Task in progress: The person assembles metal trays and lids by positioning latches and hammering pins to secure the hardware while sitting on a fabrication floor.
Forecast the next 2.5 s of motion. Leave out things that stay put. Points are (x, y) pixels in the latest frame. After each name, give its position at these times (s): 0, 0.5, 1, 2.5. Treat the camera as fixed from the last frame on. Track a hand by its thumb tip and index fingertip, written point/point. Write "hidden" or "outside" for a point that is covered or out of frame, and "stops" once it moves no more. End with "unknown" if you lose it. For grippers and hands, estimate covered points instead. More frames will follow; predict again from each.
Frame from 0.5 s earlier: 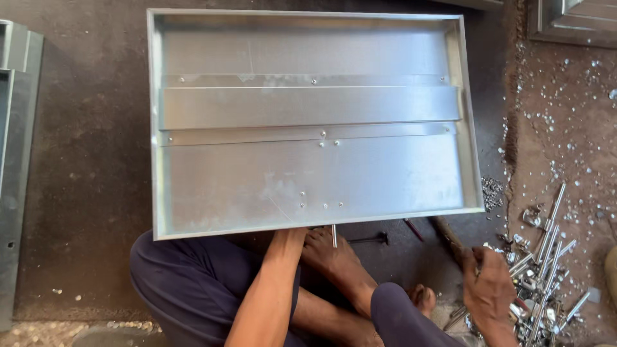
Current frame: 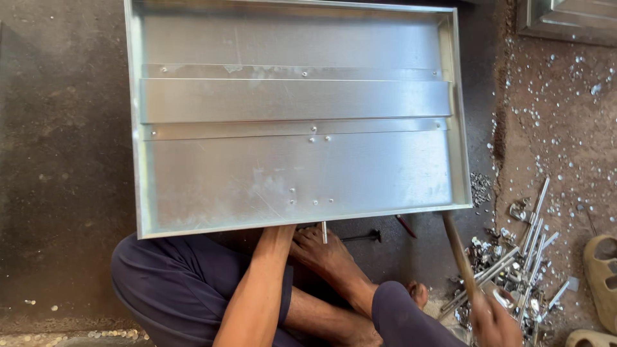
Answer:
rectangular metal tray: (297, 114) (310, 106) (306, 116) (342, 102)
wooden-handled hammer: (459, 255) (392, 162) (377, 154) (462, 130)
left hand: (289, 160)/(303, 157) (289, 157)/(304, 155) (292, 158)/(306, 156) (316, 162)/(336, 161)
right hand: (465, 271)/(473, 268) (409, 228)/(399, 237) (398, 206)/(395, 217) (434, 191)/(449, 189)

